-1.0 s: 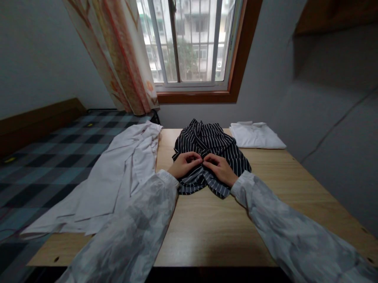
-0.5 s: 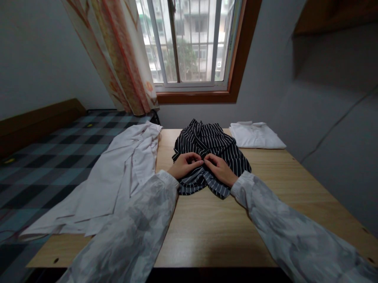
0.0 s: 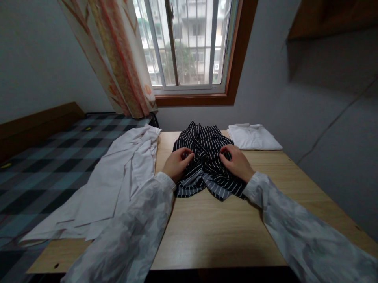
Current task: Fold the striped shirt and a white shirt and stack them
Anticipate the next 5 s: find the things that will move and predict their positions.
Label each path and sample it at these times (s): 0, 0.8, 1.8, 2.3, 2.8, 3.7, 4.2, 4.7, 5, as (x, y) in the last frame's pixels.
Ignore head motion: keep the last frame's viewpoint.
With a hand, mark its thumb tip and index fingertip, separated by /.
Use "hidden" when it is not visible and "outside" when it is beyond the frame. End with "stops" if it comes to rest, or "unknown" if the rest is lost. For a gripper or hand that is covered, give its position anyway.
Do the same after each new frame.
left hand: (194, 153)/(193, 154) (171, 158)/(169, 158) unknown
right hand: (220, 154)/(220, 153) (244, 152)/(245, 154) (218, 158)/(217, 160) (209, 163)/(212, 159) (227, 149)/(224, 155) (217, 170)/(218, 164) (219, 158)/(219, 162) (216, 164)/(220, 164) (221, 162)/(221, 164)

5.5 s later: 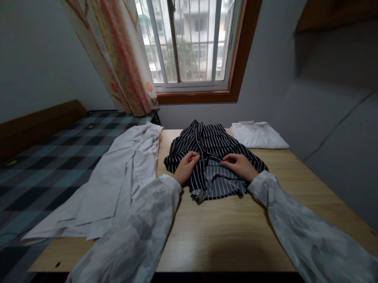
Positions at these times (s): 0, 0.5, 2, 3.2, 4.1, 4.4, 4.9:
left hand: (203, 155)/(198, 159) (204, 157)/(200, 161) (208, 166)/(205, 162) (210, 166)/(206, 164) stops
right hand: (220, 163)/(222, 163) (221, 153)/(223, 158) (208, 162)/(210, 161) stops

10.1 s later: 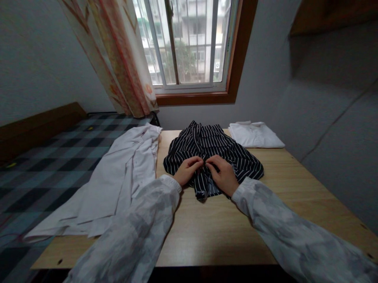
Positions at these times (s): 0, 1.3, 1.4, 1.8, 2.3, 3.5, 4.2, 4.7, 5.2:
black shirt with white stripes: (209, 153) (209, 153) (208, 154) (209, 159) (210, 162) (203, 179) (200, 184) (197, 188) (190, 187)
left hand: (205, 162)/(203, 167) (207, 166)/(204, 168) (209, 168)/(205, 170) (191, 149)/(185, 152) (173, 163)/(175, 160) (202, 159)/(203, 157) (191, 162)/(197, 152) (184, 158)/(188, 157) (159, 142)/(165, 139)
right hand: (208, 164)/(205, 166) (207, 165)/(208, 170) (207, 167)/(208, 169) (231, 148)/(234, 143) (239, 168)/(245, 162) (215, 158)/(206, 156) (207, 157)/(197, 153) (208, 156)/(202, 134) (209, 139)/(209, 140)

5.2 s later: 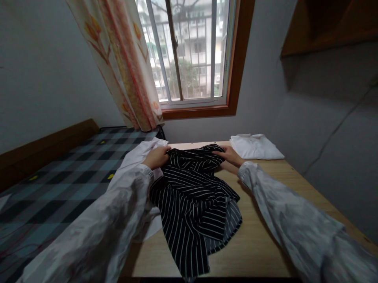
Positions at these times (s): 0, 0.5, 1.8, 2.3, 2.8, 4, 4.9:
black shirt with white stripes: (196, 198) (195, 196) (202, 180) (203, 174) (204, 174) (205, 159) (211, 157)
left hand: (168, 156)/(173, 153) (161, 150)/(166, 149) (156, 147)/(160, 143) (171, 162)/(177, 153) (181, 172)/(185, 170) (171, 167)/(174, 164) (190, 150)/(188, 154)
right hand: (213, 153)/(213, 153) (227, 143)/(226, 141) (238, 123)/(240, 126) (233, 151)/(238, 144) (228, 165)/(225, 165) (233, 151)/(234, 151) (201, 172)/(197, 165)

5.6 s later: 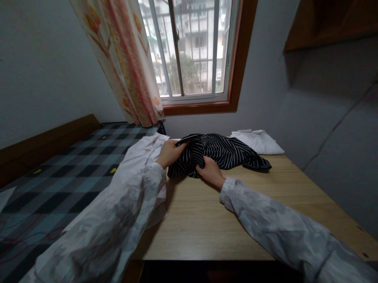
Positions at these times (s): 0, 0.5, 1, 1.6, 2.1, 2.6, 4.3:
black shirt with white stripes: (211, 152) (205, 159) (208, 161) (215, 176) (215, 182) (213, 183) (208, 192)
left hand: (189, 142)/(180, 152) (175, 163)/(169, 169) (168, 175)/(170, 175) (171, 192)/(180, 191) (175, 168)/(171, 169) unknown
right hand: (198, 166)/(197, 164) (227, 141)/(231, 144) (227, 181)/(220, 177) (259, 205)/(262, 199) (249, 162)/(255, 153) (273, 147)/(272, 145) (273, 143)/(276, 144)

